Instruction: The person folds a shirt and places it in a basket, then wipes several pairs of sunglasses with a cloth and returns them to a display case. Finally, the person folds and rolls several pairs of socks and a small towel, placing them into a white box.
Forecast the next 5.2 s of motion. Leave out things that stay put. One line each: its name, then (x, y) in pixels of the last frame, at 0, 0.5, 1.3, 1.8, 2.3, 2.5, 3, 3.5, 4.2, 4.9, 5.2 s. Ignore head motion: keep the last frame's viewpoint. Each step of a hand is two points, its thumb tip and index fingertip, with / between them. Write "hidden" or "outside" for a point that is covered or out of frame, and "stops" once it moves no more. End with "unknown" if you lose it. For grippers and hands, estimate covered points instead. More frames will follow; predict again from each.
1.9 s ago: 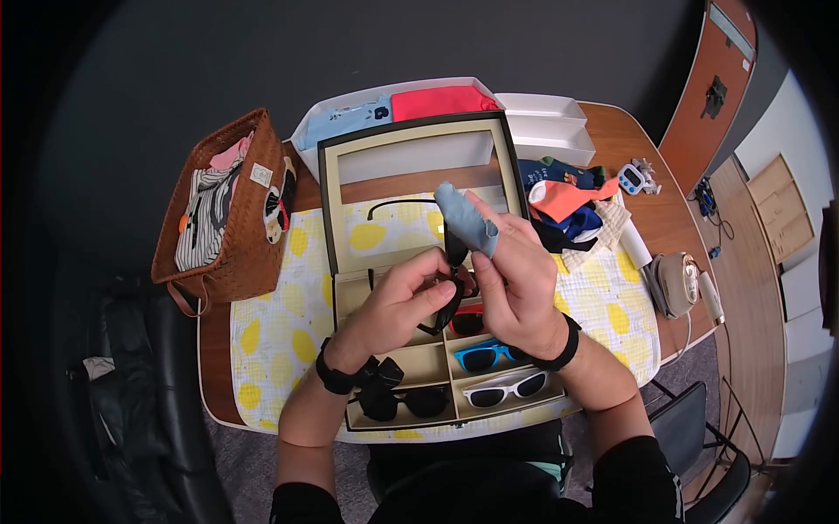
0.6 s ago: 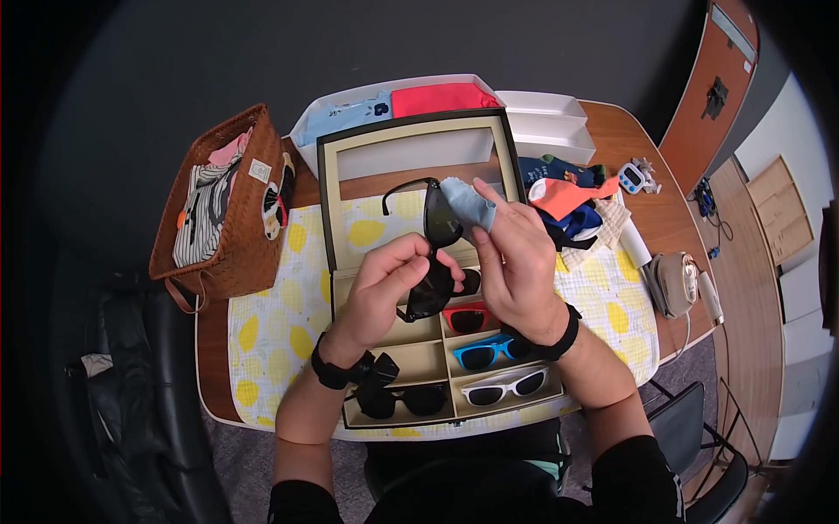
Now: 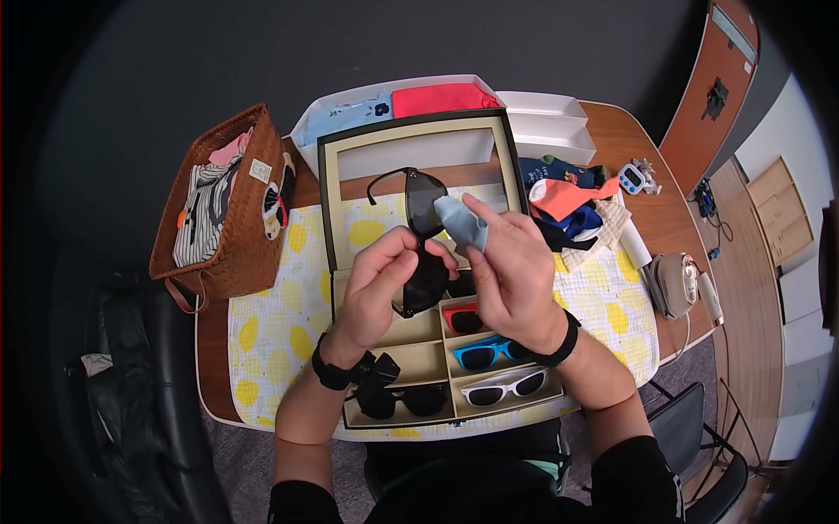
black sunglasses: (422, 242) (441, 256) (403, 226) (447, 245) (447, 242) (437, 240) (414, 227) (437, 247) (430, 253) (424, 255) (421, 256)
light blue cleaning cloth: (461, 223) (462, 206) (463, 239) (492, 212) (490, 232) (486, 231) (495, 224) (474, 239) (456, 251) (453, 259) (445, 258)
left hand: (413, 250)/(439, 259) (435, 265)/(452, 273) (399, 235)/(428, 237) (443, 264)/(456, 271) (439, 263)/(445, 264) (430, 258)/(431, 258) (418, 241)/(421, 240) (436, 264)/(437, 262) (436, 263)/(435, 255) (438, 271)/(444, 252) (439, 270)/(440, 257)
right hand: (474, 249)/(471, 242) (468, 246)/(467, 228) (472, 234)/(476, 234) (518, 189)/(489, 194) (512, 214)/(479, 220) (511, 219)/(476, 225) (497, 215)/(506, 231) (487, 229)/(460, 240) (470, 272)/(442, 258) (464, 279)/(439, 262) (455, 281)/(444, 286)

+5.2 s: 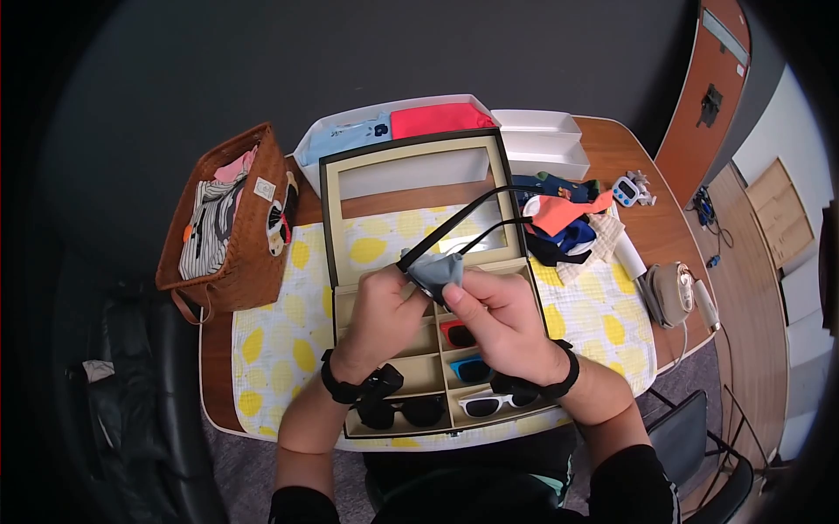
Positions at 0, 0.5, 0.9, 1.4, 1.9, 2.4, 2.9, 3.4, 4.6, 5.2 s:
left hand: (434, 285)/(435, 272) (420, 278)/(430, 255) (410, 279)/(426, 256) (421, 277)/(424, 259) (430, 286)/(437, 271) (405, 282)/(426, 254) (411, 279)/(423, 254) (398, 272)/(411, 252) (427, 280)/(424, 269) (417, 268)/(417, 260)
right hand: (446, 294)/(437, 299) (457, 294)/(443, 290) (448, 292)/(433, 289) (467, 286)/(441, 282) (453, 294)/(433, 280) (460, 297)/(441, 295) (449, 283)/(437, 295) (460, 287)/(439, 291) (453, 281)/(432, 286) (453, 277)/(440, 294)

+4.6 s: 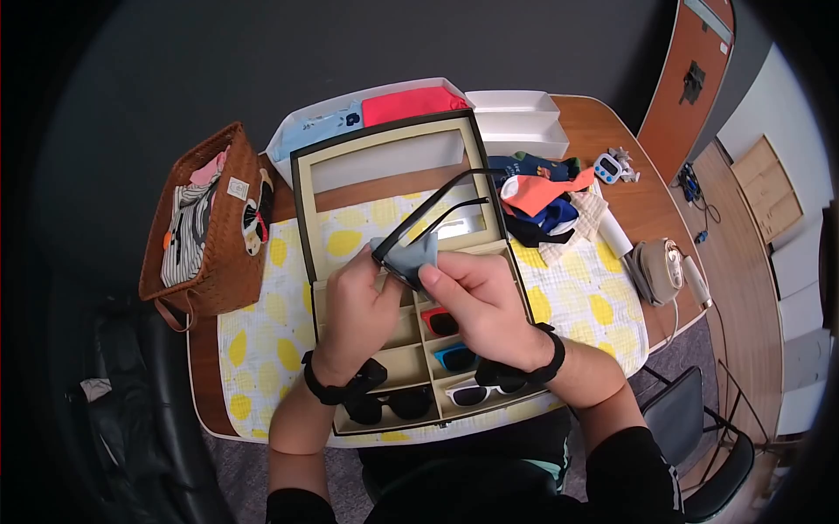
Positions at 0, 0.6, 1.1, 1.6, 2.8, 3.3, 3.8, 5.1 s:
black sunglasses: (391, 262) (384, 257) (407, 270) (386, 261) (369, 254) (366, 251) (354, 250) (365, 245)
light blue cleaning cloth: (412, 255) (409, 258) (415, 261) (412, 260) (404, 247) (401, 251) (400, 256) (438, 262)
left hand: (401, 270)/(397, 258) (390, 258)/(390, 249) (407, 273)/(406, 264) (393, 262)/(395, 247) (382, 243)/(388, 212) (370, 236)/(385, 218) (356, 234)/(377, 219) (363, 233)/(372, 206)
right hand: (423, 270)/(403, 276) (424, 265)/(412, 284) (429, 263)/(416, 283) (430, 265)/(429, 288) (415, 263)/(414, 273) (412, 271)/(425, 283) (415, 276)/(430, 288) (448, 257)/(420, 206)

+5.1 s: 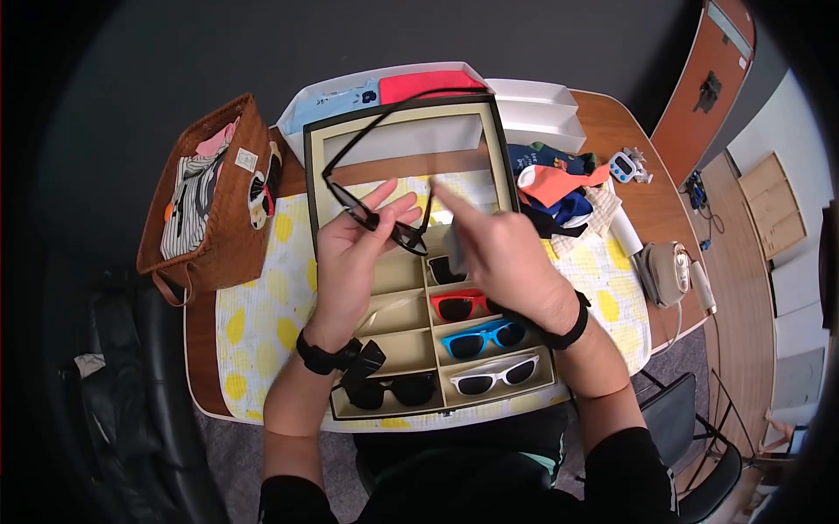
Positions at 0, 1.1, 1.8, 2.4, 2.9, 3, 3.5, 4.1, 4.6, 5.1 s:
black sunglasses: (380, 223) (386, 234) (388, 354) stops
light blue cleaning cloth: (458, 245) (476, 236) (563, 283) (562, 209) (562, 209) (570, 210) (575, 199) (573, 201) (574, 204) (573, 318)
black sunglasses display case: (419, 262) (419, 262) (419, 262) (419, 262) (414, 261) (405, 260) (450, 273) (437, 314) stops
left hand: (382, 209)/(391, 183) (383, 255)/(397, 223) (381, 372)/(381, 350) (284, 202)/(267, 179) (304, 140)/(311, 145) (300, 140)/(306, 141) (257, 146)/(258, 116) (339, 430)/(332, 359) (354, 412)/(333, 350) (324, 374)/(340, 368)
right hand: (467, 240)/(443, 186) (492, 199)/(478, 170) (578, 255)/(567, 233) (587, 189)/(576, 173) (583, 191)/(574, 180) (588, 193)/(581, 181) (598, 192)/(591, 181) (599, 193)/(586, 180) (600, 191)/(590, 182) (560, 318)/(575, 331)

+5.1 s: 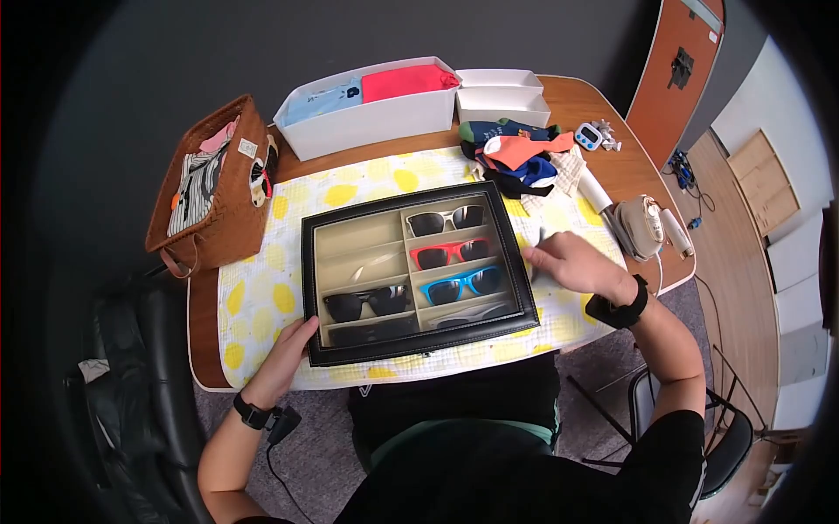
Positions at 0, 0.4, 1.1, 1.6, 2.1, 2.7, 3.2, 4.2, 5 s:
light blue cleaning cloth: (539, 255) (507, 234) (460, 204) (444, 199) (499, 205) (501, 207) (509, 197) (516, 209) (504, 216)
black sunglasses display case: (414, 272) (415, 272) (344, 178) stops
left hand: (313, 320)/(329, 320) (327, 325)/(337, 318) (255, 209)/(271, 208) (257, 211)/(273, 207) (312, 250)/(319, 237) (361, 243)/(366, 241) (364, 244)/(369, 243) (346, 231)/(349, 230) (347, 231)/(349, 230)
right hand: (524, 252)/(545, 271) (498, 262)/(527, 287) (415, 154)/(438, 187) (403, 155)/(425, 183) (499, 186)/(490, 181) (511, 192)/(499, 186) (500, 213)/(501, 207) (506, 209)/(506, 206) (515, 212)/(507, 207)

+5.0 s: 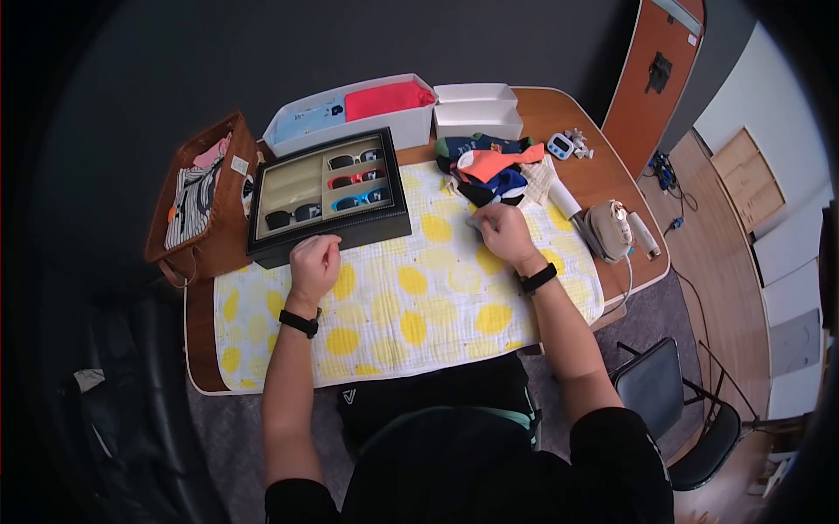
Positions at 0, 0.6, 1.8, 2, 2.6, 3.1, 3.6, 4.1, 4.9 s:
light blue cleaning cloth: (476, 225) (473, 221) (385, 236) (386, 265) (406, 256) (408, 262) (392, 263) stops
left hand: (333, 243)/(335, 242) (342, 248)/(333, 259) (346, 248)/(345, 226) (371, 268)/(369, 219) (397, 285)/(391, 264) (383, 270)/(383, 264) (378, 257)/(379, 250) (387, 265)/(386, 254) (398, 270)/(398, 243)
right hand: (485, 222)/(478, 217) (483, 228)/(474, 223) (395, 237)/(370, 196) (395, 253)/(365, 212) (403, 249)/(382, 212) (404, 256)/(385, 224) (391, 276)/(397, 258) (408, 265)/(397, 259) (405, 258)/(401, 255)

